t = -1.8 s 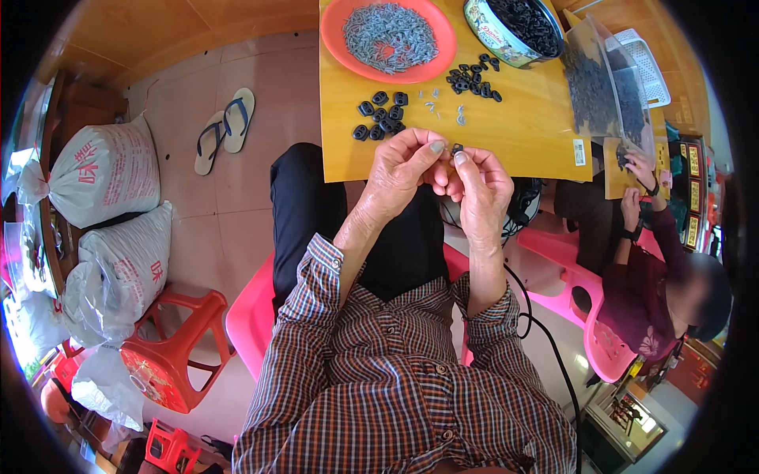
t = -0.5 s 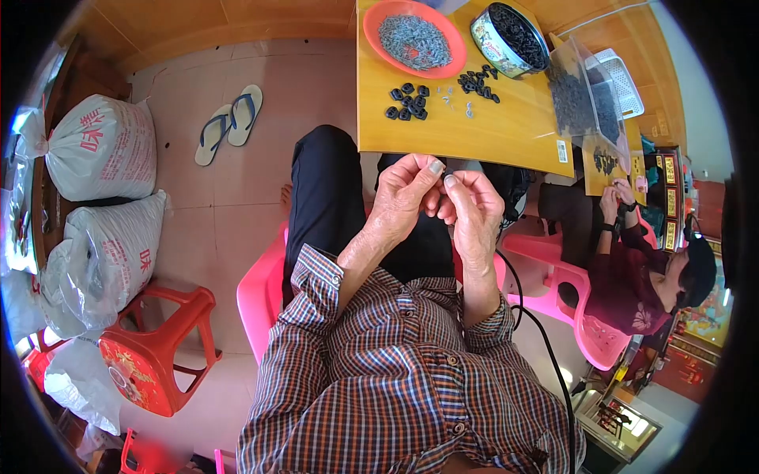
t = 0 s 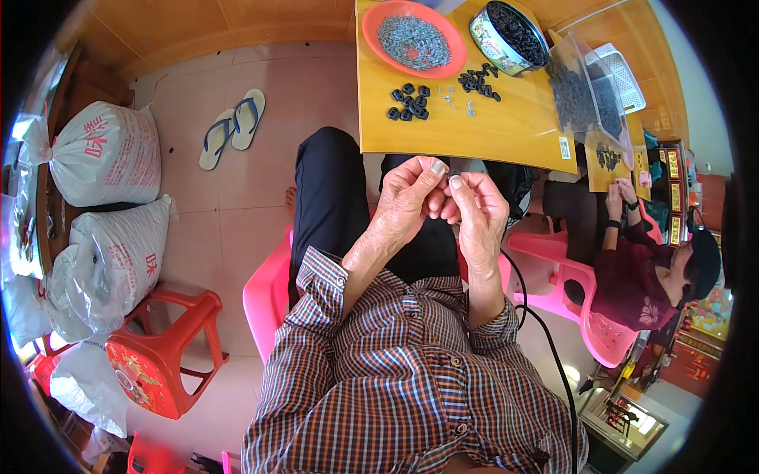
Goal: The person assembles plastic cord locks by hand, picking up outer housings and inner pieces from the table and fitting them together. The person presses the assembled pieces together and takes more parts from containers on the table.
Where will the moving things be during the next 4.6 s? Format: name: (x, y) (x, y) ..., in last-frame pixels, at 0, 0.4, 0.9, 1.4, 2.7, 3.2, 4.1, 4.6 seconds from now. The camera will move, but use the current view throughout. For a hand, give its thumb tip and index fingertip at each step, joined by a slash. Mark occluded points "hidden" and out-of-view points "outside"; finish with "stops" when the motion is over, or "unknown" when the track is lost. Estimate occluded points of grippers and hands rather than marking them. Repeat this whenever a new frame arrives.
small black cord lock inner piece: (454, 174) (451, 175) (450, 174) (455, 176) (447, 177) (456, 172) (467, 165) (510, 153)
left hand: (435, 163)/(442, 173) (436, 166)/(443, 175) (437, 169)/(442, 174) (437, 168)/(445, 169) (438, 177)/(441, 178) (440, 173)/(446, 173) (452, 159)/(457, 160) (478, 98)/(480, 93)
right hand: (457, 179)/(451, 187) (455, 181)/(452, 187) (450, 184)/(450, 190) (457, 184)/(453, 186) (455, 182)/(460, 186) (461, 179)/(456, 184) (472, 172)/(471, 177) (513, 159)/(510, 163)

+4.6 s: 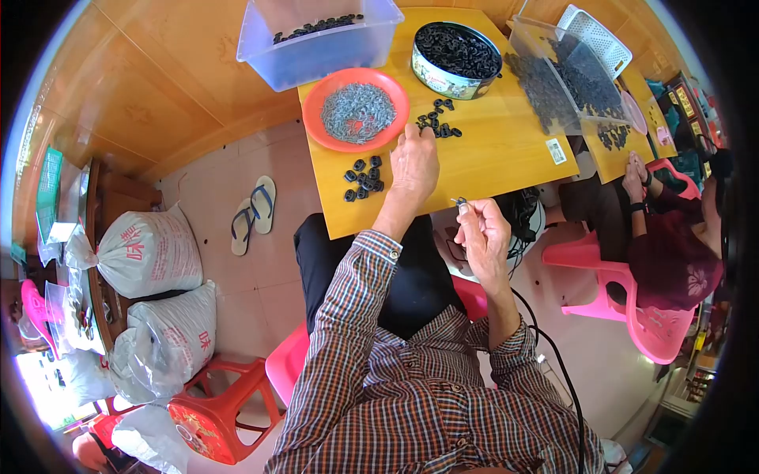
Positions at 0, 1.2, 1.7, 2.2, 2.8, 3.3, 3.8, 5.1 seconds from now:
small black cord lock inner piece: (460, 203) (448, 207) (445, 211) (438, 216) (433, 219) (430, 220) (429, 222) hidden
black cord lock outer housing: hidden (417, 204) (423, 222) (420, 220) (417, 219) (418, 220) stops
left hand: (427, 148)/(428, 142) (414, 215)/(417, 191) (419, 226)/(420, 215) (419, 225)/(418, 211) (418, 230)/(414, 209) (419, 231)/(414, 210) stops
right hand: (463, 208)/(464, 212) (454, 211)/(451, 221) (451, 214)/(444, 216) (445, 219)/(439, 220) (438, 222)/(439, 230) (434, 224)/(436, 231) stops

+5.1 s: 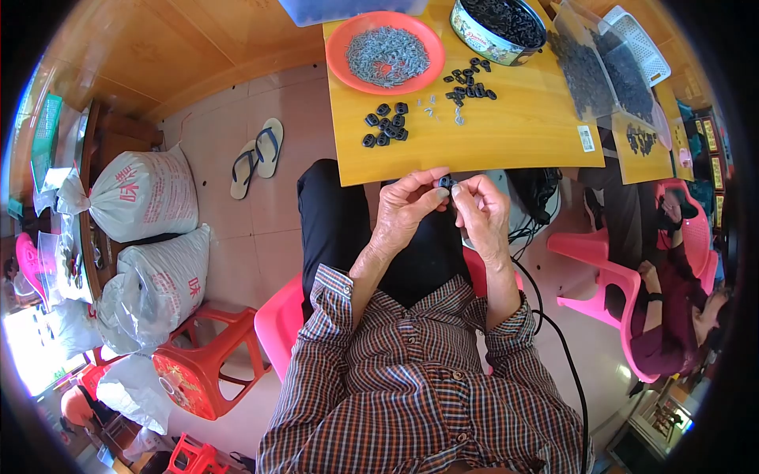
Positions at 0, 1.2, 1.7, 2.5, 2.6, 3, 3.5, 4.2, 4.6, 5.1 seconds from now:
black cord lock outer housing: (446, 182) (441, 194) (440, 200) (440, 198) (437, 197) (413, 189) hidden hidden hidden hidden
bunch of assembled black cord locks: (387, 124) (387, 124) (387, 124) (387, 124) (387, 124) (387, 124) (378, 125) (340, 142) (332, 150) (322, 161)
left hand: (441, 194)/(444, 172) (438, 204)/(442, 183) (436, 208)/(443, 188) (435, 208)/(440, 183) (432, 207)/(436, 182) (416, 202)/(418, 184) (302, 153)/(309, 151) (313, 137)/(328, 120) (308, 150)/(328, 131) (302, 144)/(312, 135)
right hand: (458, 188)/(458, 196) (453, 197)/(453, 201) (450, 202)/(450, 206) (457, 197)/(452, 206) (454, 196)/(448, 205) (425, 189)/(423, 192) (384, 121)/(387, 105) (334, 139)/(336, 130) (298, 155)/(298, 149) (334, 151)/(335, 148)

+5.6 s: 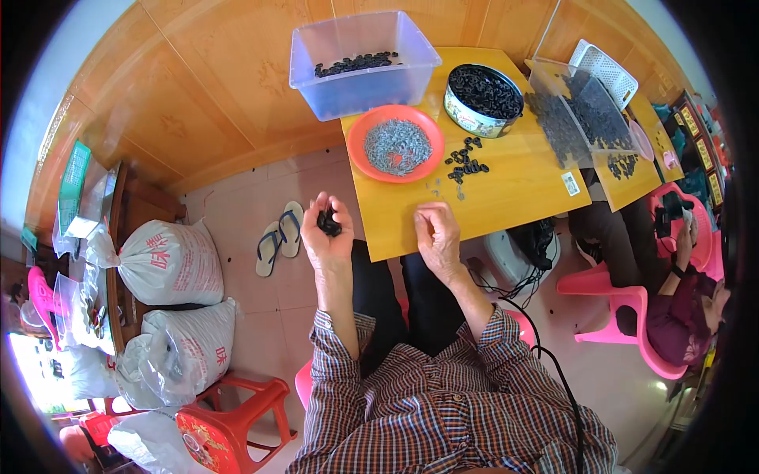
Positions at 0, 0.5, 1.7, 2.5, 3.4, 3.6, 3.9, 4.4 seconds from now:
bunch of assembled black cord locks: (328, 222) (322, 51) hidden hidden hidden hidden hidden hidden
left hand: (315, 204)/(322, 198) (321, 33)/(320, 35) (413, 195)/(410, 192) (467, 188)/(455, 176) (410, 222)/(418, 221) (410, 229)/(418, 227) (442, 263)/(452, 267) (419, 249)/(432, 243)
right hand: (420, 217)/(422, 215) (421, 220)/(422, 216) (467, 190)/(465, 181) (489, 165)/(489, 159) (465, 182)/(462, 174) (453, 199)/(452, 188) (448, 191)/(445, 180) (426, 236)/(421, 228)

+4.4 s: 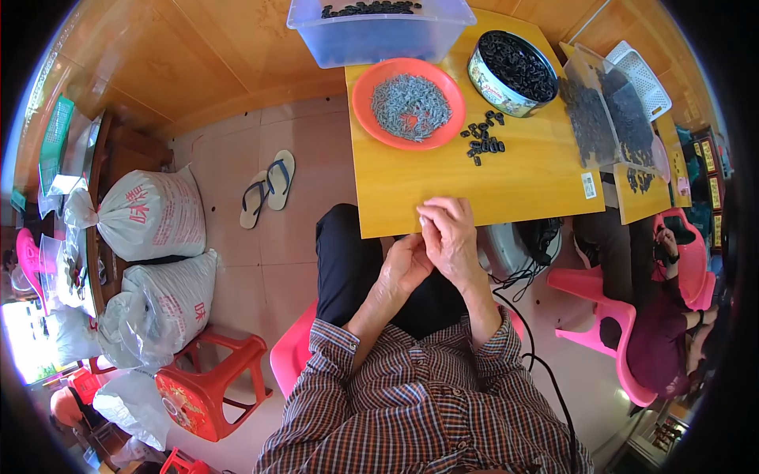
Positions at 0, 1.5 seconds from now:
left hand: (418, 229)/(432, 223) (349, 34)/(371, 43)
right hand: (429, 219)/(426, 210) (449, 223)/(451, 219)

